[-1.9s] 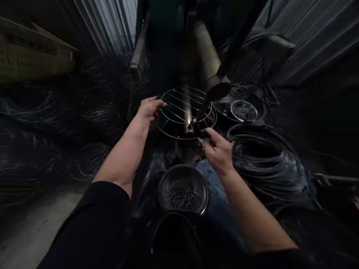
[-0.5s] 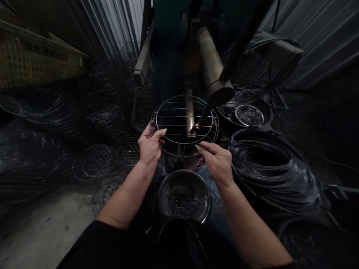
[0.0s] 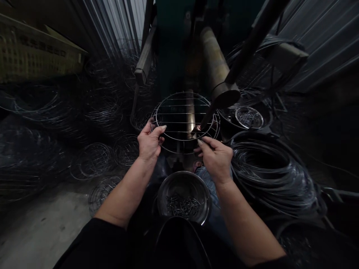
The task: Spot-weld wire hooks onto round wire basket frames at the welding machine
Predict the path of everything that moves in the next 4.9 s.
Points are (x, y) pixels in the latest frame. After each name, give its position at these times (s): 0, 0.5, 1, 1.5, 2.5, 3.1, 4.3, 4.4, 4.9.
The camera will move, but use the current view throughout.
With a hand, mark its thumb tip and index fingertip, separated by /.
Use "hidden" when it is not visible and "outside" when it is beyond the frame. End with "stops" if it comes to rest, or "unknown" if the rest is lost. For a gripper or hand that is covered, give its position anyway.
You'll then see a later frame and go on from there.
small wire hook: hidden hidden hidden hidden hidden (196, 195) (214, 190) (212, 177) (208, 142)
left hand: (167, 126)/(157, 118) (168, 121)/(158, 114) (170, 118)/(160, 109) (170, 116)/(161, 108) (169, 107)/(162, 103) (170, 108)/(163, 99) (166, 122)/(155, 113) (167, 122)/(155, 113) (170, 122)/(158, 113)
right hand: (199, 140)/(198, 138) (199, 138)/(198, 136) (200, 133)/(198, 133) (200, 141)/(198, 138) (186, 204)/(182, 202) (200, 194)/(194, 194) (215, 191)/(209, 187) (215, 180)/(210, 174) (209, 146)/(206, 143)

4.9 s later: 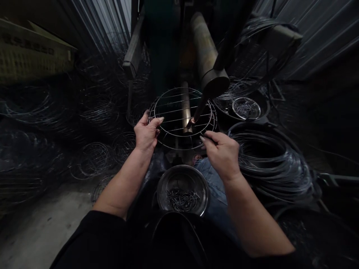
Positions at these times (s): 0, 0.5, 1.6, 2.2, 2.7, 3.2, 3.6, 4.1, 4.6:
round wire basket frame: (183, 118) (180, 116) (181, 111) (183, 113) (183, 114) (175, 123) stops
small wire hook: (202, 134) (194, 134) (193, 125) (195, 128) (195, 127) hidden hidden hidden hidden
small wire hook: hidden hidden hidden hidden hidden hidden hidden (221, 179) (184, 137)
left hand: (163, 117)/(151, 109) (161, 115)/(149, 106) (161, 110)/(150, 104) (161, 109)/(151, 104) (162, 109)/(153, 106) (143, 126)/(138, 124) (152, 121)/(146, 115) (151, 122)/(144, 115) (149, 123)/(141, 114)
right hand: (203, 138)/(200, 136) (195, 136)/(194, 134) (195, 127)/(193, 126) (198, 133)/(194, 133) (200, 135)/(197, 133) (187, 198)/(184, 200) (230, 187)/(227, 190) (220, 179)/(221, 175) (185, 140)/(182, 139)

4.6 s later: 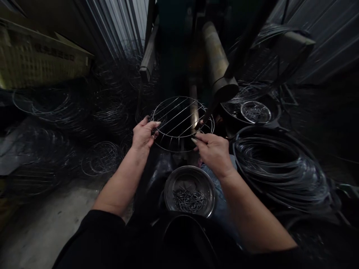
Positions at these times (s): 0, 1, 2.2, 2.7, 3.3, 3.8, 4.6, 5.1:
round wire basket frame: (182, 124) (191, 116) (193, 114) (193, 111) (190, 117) (190, 117) (188, 116) (186, 116)
small wire hook: (194, 136) (203, 132) (203, 128) (202, 128) hidden hidden hidden hidden
left hand: (161, 122)/(153, 114) (170, 114)/(161, 105) (171, 110)/(163, 102) (172, 108)/(164, 100) (170, 110)/(160, 108) (167, 115)/(159, 111) (168, 114)/(159, 110) (166, 117)/(157, 110)
right hand: (195, 139)/(192, 138) (204, 134)/(203, 133) (203, 132)/(201, 130) (204, 133)/(201, 132) (194, 201)/(190, 203) (239, 183)/(234, 181) (245, 183)/(241, 188) (236, 179)/(228, 176)

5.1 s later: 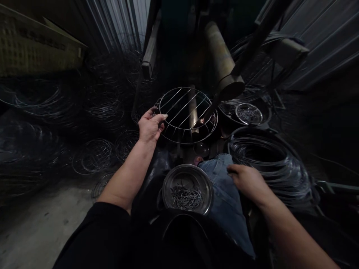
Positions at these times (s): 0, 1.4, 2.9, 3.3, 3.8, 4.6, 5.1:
round wire basket frame: (186, 115) (195, 117) (193, 116) (192, 115) stops
small wire hook: hidden hidden (203, 137) (203, 132) (203, 130) (201, 125) (201, 129)
left hand: (167, 115)/(157, 108) (175, 118)/(165, 112) (172, 120)/(161, 112) (172, 118)/(161, 110) (171, 115)/(162, 108) (172, 111)/(162, 105) (172, 110)/(163, 105)
right hand: (231, 177)/(223, 175) (192, 199)/(187, 197) (205, 140)/(202, 140) (204, 134)/(202, 132) (203, 133)/(202, 131) (203, 128)/(201, 128) (202, 134)/(200, 134)

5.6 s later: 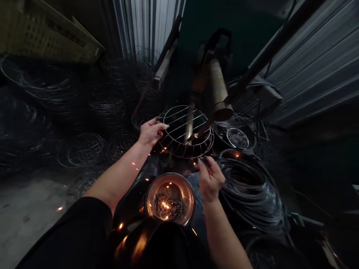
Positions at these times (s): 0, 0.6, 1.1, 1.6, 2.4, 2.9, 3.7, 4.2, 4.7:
round wire basket frame: (186, 132) (177, 150) (183, 157) (184, 158) (192, 154) (189, 148) stops
steel bowl of wire hooks: (170, 200) (203, 206) (230, 221) (267, 243) stops
left hand: (168, 126)/(163, 118) (153, 152)/(153, 137) (157, 157)/(156, 143) (160, 155)/(161, 143) (187, 164)/(181, 141) (187, 157)/(179, 140) (189, 156)/(182, 141) stops
right hand: (200, 163)/(201, 157) (233, 223)/(233, 216) unknown

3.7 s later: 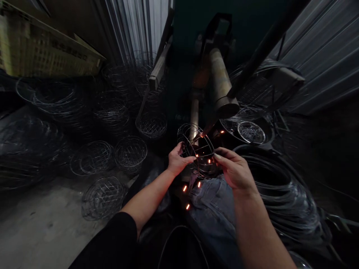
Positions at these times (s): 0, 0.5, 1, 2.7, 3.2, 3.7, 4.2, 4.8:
right hand: (214, 156)/(215, 151) (211, 148)/(214, 145) (215, 156)/(217, 153) (218, 154)/(219, 150) (216, 149)/(218, 146) (211, 146)/(214, 142) (223, 159)/(223, 154) (223, 162)/(226, 158)

